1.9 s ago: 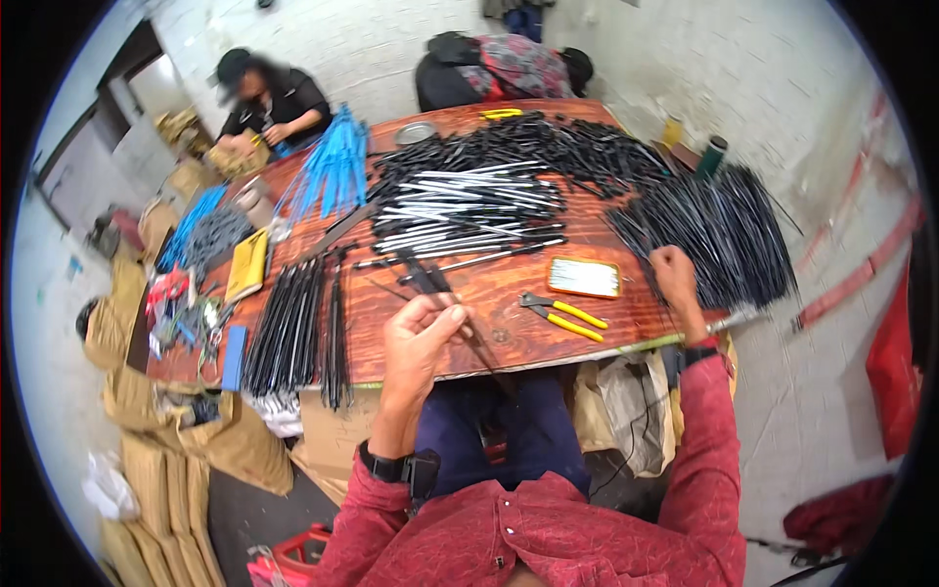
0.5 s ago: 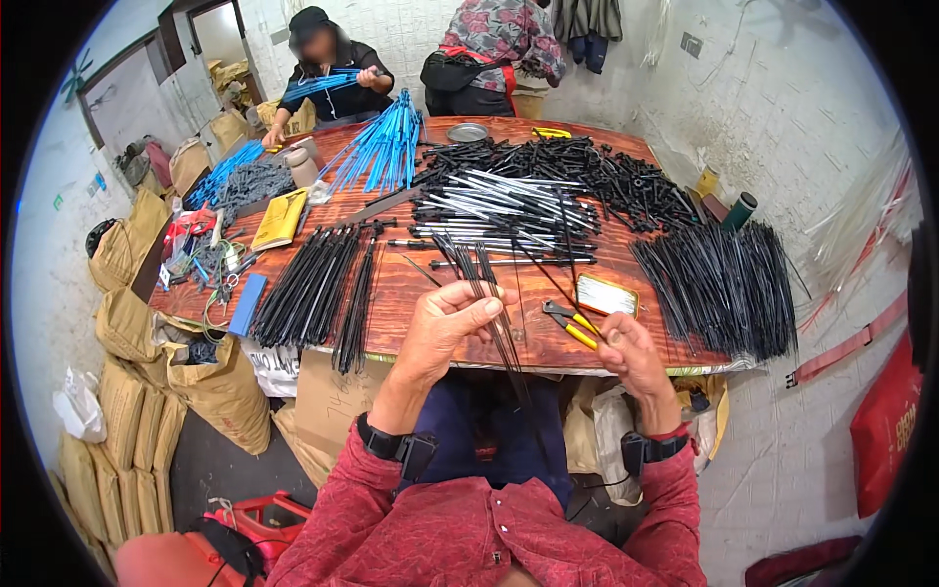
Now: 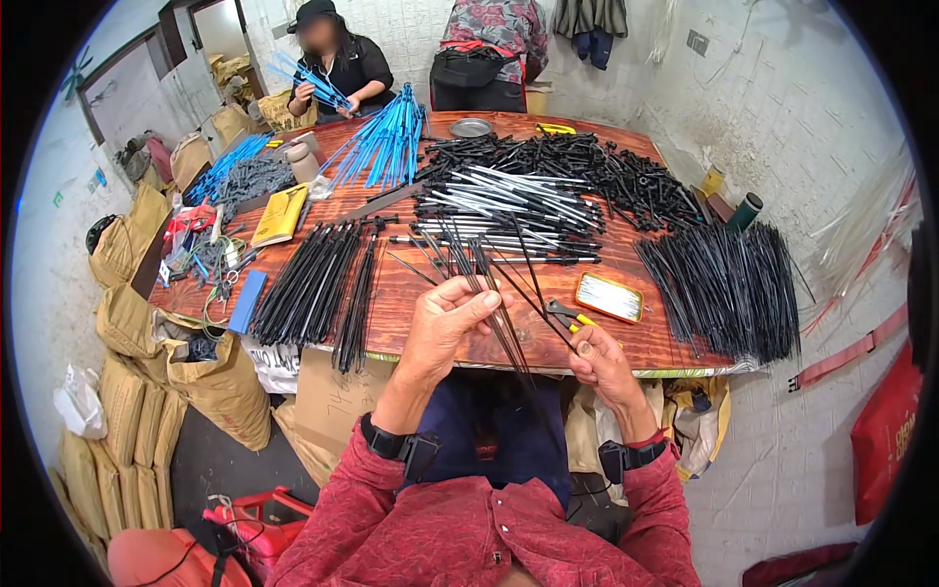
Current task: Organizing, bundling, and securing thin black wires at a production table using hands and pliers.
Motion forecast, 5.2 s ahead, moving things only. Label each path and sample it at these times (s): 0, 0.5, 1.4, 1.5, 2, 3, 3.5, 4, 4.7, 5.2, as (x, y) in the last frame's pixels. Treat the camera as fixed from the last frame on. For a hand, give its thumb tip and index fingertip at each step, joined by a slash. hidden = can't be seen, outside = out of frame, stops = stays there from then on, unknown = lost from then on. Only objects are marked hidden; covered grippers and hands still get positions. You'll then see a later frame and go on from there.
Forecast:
bundle of thin black wire ribs: (496, 320) (498, 310) (514, 338) (516, 337) (532, 317) (517, 312) (514, 307) (515, 309) (512, 313) (511, 316)
small bunch of thin black wire ribs: (543, 311) (505, 300) hidden hidden hidden hidden hidden hidden hidden hidden
left hand: (491, 294)/(495, 287) (504, 303)/(506, 294) (495, 275)/(515, 255) (480, 266)/(499, 241) (491, 338)/(497, 325) (478, 330)/(474, 324) (488, 328)/(480, 317) (490, 336)/(490, 332) (483, 335)/(482, 329) (492, 337)/(489, 325)
right hand: (580, 342)/(573, 345) (534, 334)/(515, 346) (504, 303)/(490, 332) (508, 300)/(493, 328) (521, 258)/(503, 284) (508, 255)/(488, 279) (501, 245)/(478, 268) (501, 250)/(481, 272) stops

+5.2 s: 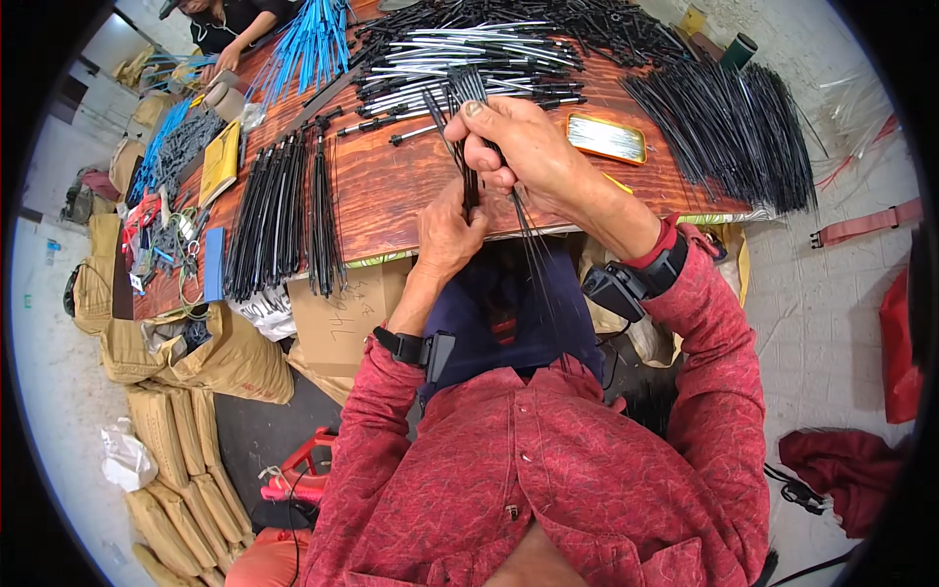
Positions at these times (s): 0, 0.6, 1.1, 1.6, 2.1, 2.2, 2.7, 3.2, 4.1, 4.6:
bundle of thin black wire ribs: (496, 176) (486, 174) (495, 165) (484, 169) (478, 159) (482, 159) (483, 184) (487, 207) (468, 213) (464, 218)
left hand: (479, 206)/(473, 194) (471, 214)/(471, 198) (467, 206)/(465, 197) (489, 194)/(460, 148) (488, 171)/(490, 156) (490, 168)/(491, 152) (475, 187)/(478, 184) (458, 207)/(471, 189) (465, 180)/(482, 183) (467, 177)/(475, 184)
right hand: (467, 104)/(452, 135) (455, 105)/(441, 138) (469, 97)/(454, 127) (463, 126)/(455, 157) (485, 152)/(472, 189) (491, 159)/(477, 190) (493, 200)/(478, 228) (493, 231)/(477, 251) (482, 270)/(472, 285) (479, 276)/(475, 281)

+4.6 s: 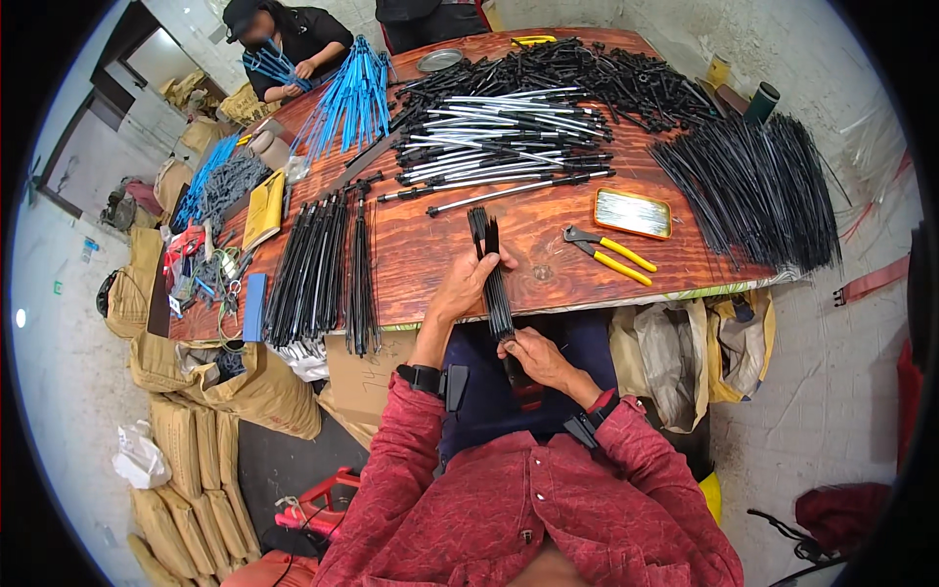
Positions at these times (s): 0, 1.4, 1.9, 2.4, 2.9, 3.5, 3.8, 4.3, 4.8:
bundle of thin black wire ribs: (494, 291) (512, 294) stops
left hand: (498, 253)/(506, 259) (521, 274)/(508, 227) (513, 278)/(499, 222) (503, 261)/(508, 243) stops
right hand: (507, 346)/(504, 350) (498, 273)/(502, 259) (498, 267)/(503, 257) (502, 270)/(512, 261) (501, 276)/(517, 267) (518, 274)/(513, 234) (517, 267)/(497, 236) (517, 266)/(512, 232) (514, 266)/(521, 256)

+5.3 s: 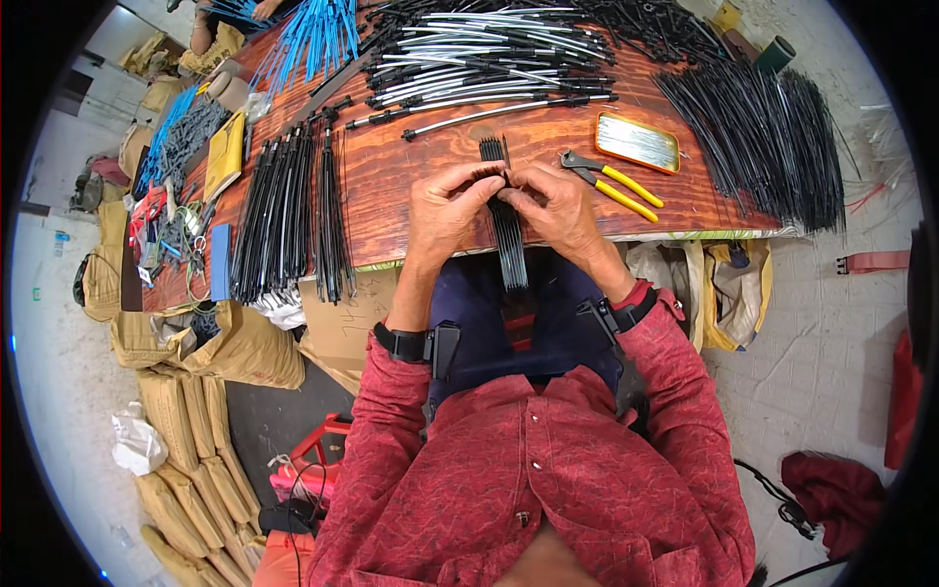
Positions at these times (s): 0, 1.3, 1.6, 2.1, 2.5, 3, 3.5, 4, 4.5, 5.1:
thin silver binding wire: hidden hidden hidden hidden hidden hidden (628, 135) (526, 172) (516, 171) (511, 174)
right hand: (506, 194)/(508, 179) (506, 199)/(506, 188) (505, 198)/(501, 183) (503, 202)/(501, 188) (500, 201)/(500, 184) (623, 132)/(622, 129) (633, 132)/(635, 129) (531, 175)/(523, 166) stops

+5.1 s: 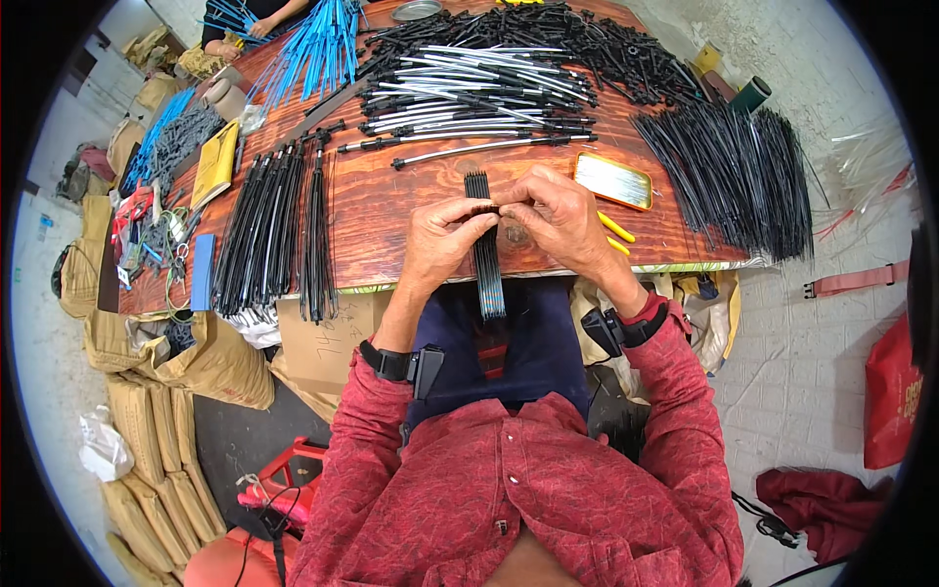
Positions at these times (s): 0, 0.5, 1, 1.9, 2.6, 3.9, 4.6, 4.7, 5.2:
bundle of thin black wire ribs: (486, 252) (486, 251) (485, 252) (485, 251) (487, 256) (469, 257) (472, 289) (477, 296) (459, 313)
thin silver binding wire: (496, 207) (495, 213) (494, 213) (489, 214) (480, 203) (457, 187) (441, 225) (435, 233) (440, 246)
left hand: (490, 219)/(491, 205) (493, 224)/(496, 212) (495, 222)/(498, 208) (494, 222)/(500, 207) (497, 225)/(507, 217) (478, 233)/(490, 237) (476, 266)/(493, 277) (474, 275)/(498, 282) (471, 334)/(494, 301)
right hand: (510, 207)/(508, 199) (510, 217)/(509, 207) (509, 216)/(511, 204) (503, 219)/(510, 207) (491, 209)/(498, 196) (473, 338)/(467, 338) (460, 369)/(462, 356) (464, 369)/(464, 357) (443, 388)/(440, 372)

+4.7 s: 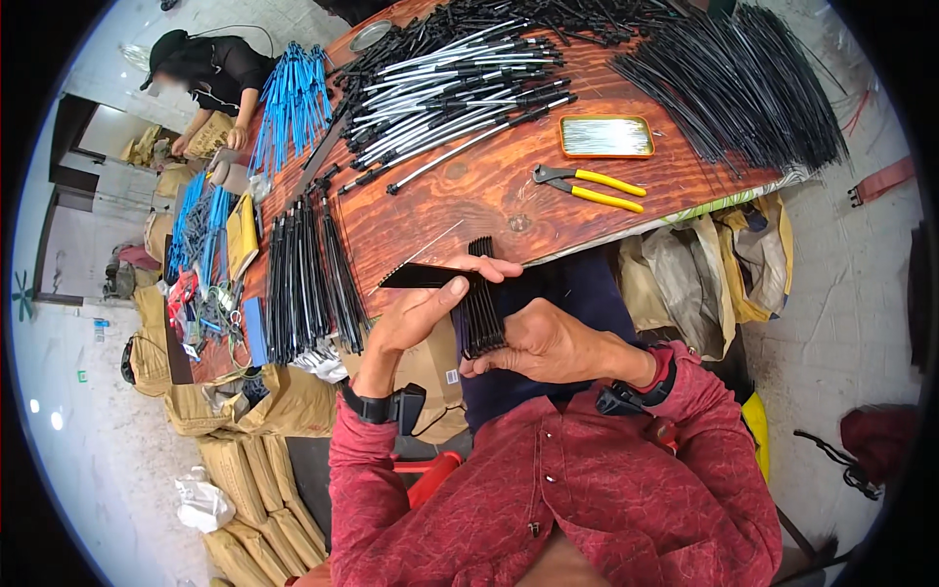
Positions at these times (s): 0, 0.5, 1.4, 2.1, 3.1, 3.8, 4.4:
bundle of thin black wire ribs: (478, 301) (468, 320) (499, 331) (521, 337) (521, 311) stops
thin silver binding wire: (421, 252) (435, 261) (513, 395) (545, 415) (547, 392) (553, 387) (549, 394)
thin silver binding wire: hidden hidden hidden hidden hidden (615, 130) (586, 135)
left hand: (468, 282)/(499, 280) (488, 337)/(499, 300) (523, 329)/(526, 314) (535, 354)/(551, 341) (536, 324)/(548, 313) stops
right hand: (479, 374)/(482, 362) (465, 396)/(461, 380) (540, 383)/(524, 359) (604, 130)/(604, 123) (619, 125)/(626, 120) (619, 130)/(622, 126) (593, 141)/(594, 136)

